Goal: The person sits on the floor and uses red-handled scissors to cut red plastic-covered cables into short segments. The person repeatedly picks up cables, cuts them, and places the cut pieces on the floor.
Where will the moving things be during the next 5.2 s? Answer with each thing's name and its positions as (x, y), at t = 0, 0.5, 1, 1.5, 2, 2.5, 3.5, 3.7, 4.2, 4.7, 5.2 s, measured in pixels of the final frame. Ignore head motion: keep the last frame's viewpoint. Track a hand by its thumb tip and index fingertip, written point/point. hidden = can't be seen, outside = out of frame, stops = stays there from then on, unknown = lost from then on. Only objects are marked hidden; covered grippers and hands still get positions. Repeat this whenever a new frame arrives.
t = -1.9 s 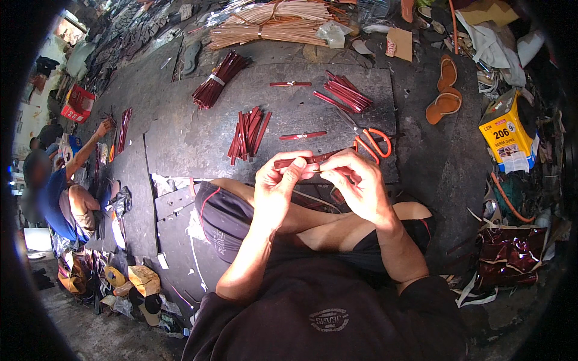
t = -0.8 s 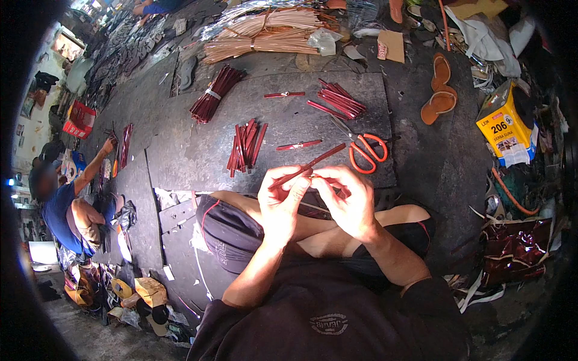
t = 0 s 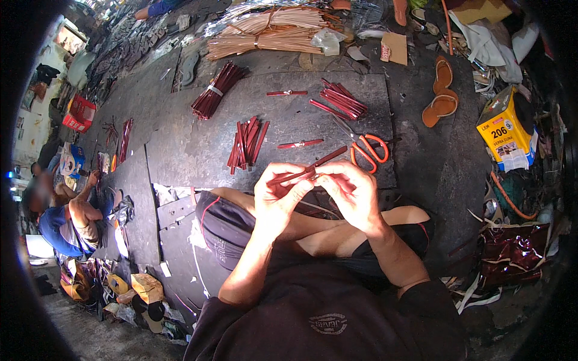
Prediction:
red strap with metal buckle: (311, 171) (311, 167) (311, 168) (310, 176) (314, 184) (312, 180) (313, 189) (314, 189) (314, 183) (315, 188) (318, 195)
left hand: (308, 186)/(300, 169) (309, 180)/(300, 163) (308, 183)/(301, 164) (310, 191)/(302, 174) (310, 193)/(306, 177) (310, 195)/(300, 178) (315, 206)/(308, 184) (316, 203)/(314, 184) (311, 193)/(307, 174) (312, 199)/(303, 186) (313, 202)/(306, 193)
right hand: (325, 181)/(320, 170) (322, 180)/(320, 169) (324, 180)/(323, 169) (322, 180)/(330, 156) (321, 193)/(323, 175) (323, 188)/(329, 169) (326, 197)/(322, 188) (326, 196)/(321, 187) (323, 191)/(326, 172) (326, 198)/(330, 182) (326, 202)/(330, 191)

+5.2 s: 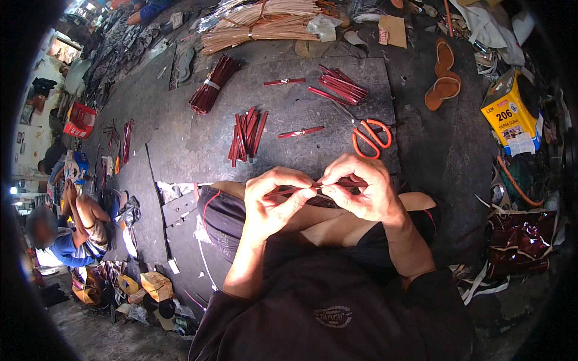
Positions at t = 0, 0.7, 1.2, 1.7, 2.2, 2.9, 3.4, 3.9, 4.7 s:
red strap with metal buckle: (317, 185) (315, 172) (317, 171) (314, 166) (315, 168) (315, 166) (316, 170) (309, 170) (303, 189)
left hand: (312, 192)/(304, 184) (305, 179)/(307, 167) (310, 175)/(310, 166) (305, 168)/(308, 163) (310, 174)/(313, 167) (313, 169)/(312, 163) (316, 171)/(316, 167) (309, 168)/(309, 168) (304, 188)/(299, 184)
right hand: (326, 192)/(329, 180) (328, 177)/(324, 165) (327, 177)/(327, 170) (327, 173)/(323, 164) (325, 172)/(324, 167) (322, 173)/(321, 165) (326, 173)/(325, 168) (318, 176)/(321, 167) (314, 192)/(317, 188)

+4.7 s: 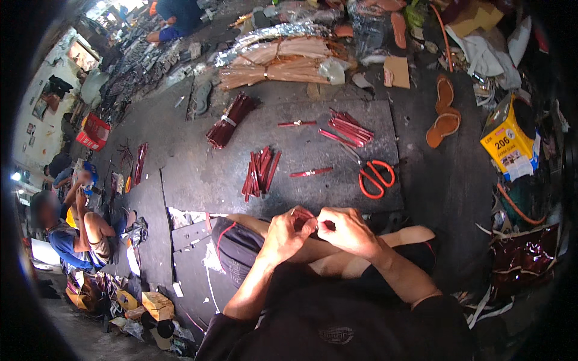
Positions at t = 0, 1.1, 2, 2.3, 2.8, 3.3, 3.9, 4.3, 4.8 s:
red strap with metal buckle: (313, 224) (311, 198) (313, 203) (313, 196) (312, 194) (320, 168) (317, 168) (328, 176) (309, 150)
left hand: (315, 223)/(310, 219) (304, 197)/(305, 186) (307, 203)/(305, 191) (313, 198)/(309, 187) (298, 192)/(299, 183) (300, 195)/(309, 189) (300, 192)/(307, 188) (267, 185)/(264, 181) (282, 170)/(277, 171)
right hand: (324, 226)/(327, 223) (325, 208)/(324, 191) (323, 213)/(322, 197) (325, 207)/(326, 198) (347, 196)/(342, 194) (345, 179)/(334, 182) (340, 183)/(332, 187) (350, 176)/(346, 175) (331, 147)/(328, 148)

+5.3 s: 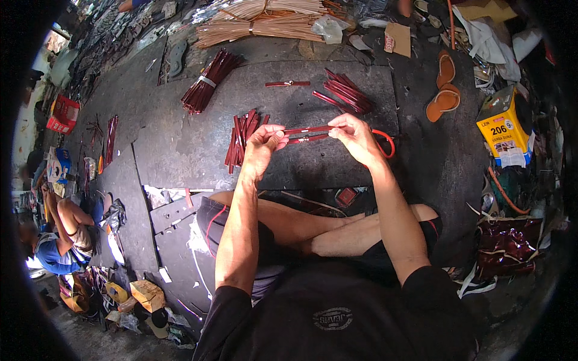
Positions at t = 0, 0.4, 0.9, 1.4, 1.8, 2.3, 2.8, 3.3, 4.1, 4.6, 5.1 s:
red strap with metal buckle: (305, 139) (305, 139) (305, 139) (305, 139) (305, 139) (305, 139) (304, 142) (290, 96) (291, 88) stops
left hand: (282, 133)/(283, 128) (280, 138)/(281, 135) (283, 142)/(284, 140) (278, 141)/(280, 139) (277, 145)/(273, 143) (285, 147)/(281, 139) (282, 141)/(282, 137) (276, 135)/(272, 133) (240, 132)/(228, 131) (248, 132)/(236, 131) (300, 158)/(296, 155)
right hand: (334, 131)/(332, 126) (333, 138)/(329, 133) (332, 139)/(329, 134) (334, 132)/(331, 129) (330, 127)/(327, 121) (331, 124)/(332, 118) (327, 137)/(326, 132) (313, 95)/(312, 95) (373, 102)/(375, 102) (351, 113)/(352, 111) (352, 113)/(357, 109)

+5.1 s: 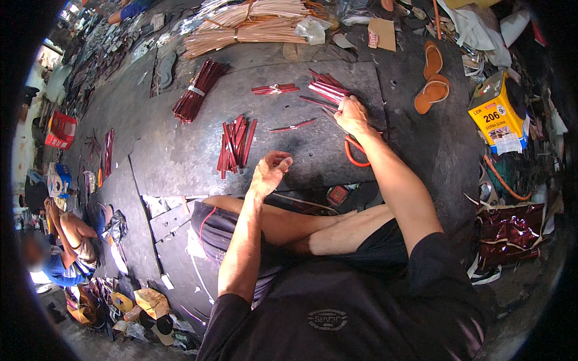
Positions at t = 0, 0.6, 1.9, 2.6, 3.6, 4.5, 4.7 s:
plain shiny red strip: (321, 104) (304, 157) stops
red-handled scissors: (352, 138) (352, 138) (350, 134) (350, 133) (349, 133) (314, 174) (303, 168)
left hand: (288, 159)/(285, 157) (264, 147)/(260, 144) (277, 133)/(270, 131) (276, 135)/(272, 130) stops
right hand: (338, 111)/(344, 107) (324, 150)/(327, 149) (358, 150)/(365, 130) (358, 150)/(365, 128) (358, 149)/(365, 129) (337, 161)/(311, 189) (329, 157)/(296, 190)

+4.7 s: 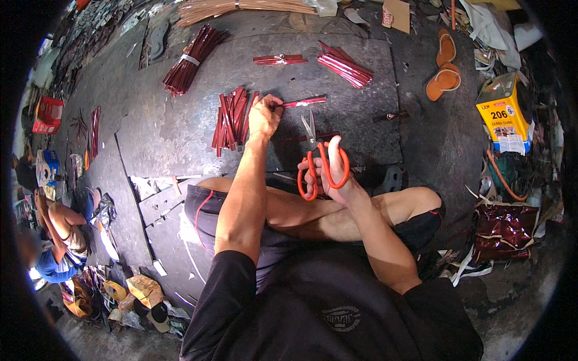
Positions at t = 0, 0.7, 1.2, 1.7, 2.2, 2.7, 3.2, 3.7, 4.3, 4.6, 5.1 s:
red strap with metal buckle: (303, 103) (304, 102) (307, 123) stops
red-handled scissors: (315, 149) (321, 148) (334, 168) (317, 164) (314, 160) (313, 159) (317, 164) (327, 164) (333, 163) (330, 161) (322, 160)
left hand: (282, 111)/(279, 105) (282, 110)/(281, 105) (284, 126)/(284, 120) stops
right hand: (341, 138)/(302, 171) (348, 134)/(307, 166) (359, 163)/(323, 188) (340, 152)/(303, 183) (338, 148)/(300, 179) (339, 148)/(300, 178) (346, 152)/(303, 181) (357, 155)/(310, 181) (360, 153)/(318, 183) (354, 152)/(317, 183) (347, 149)/(311, 180)

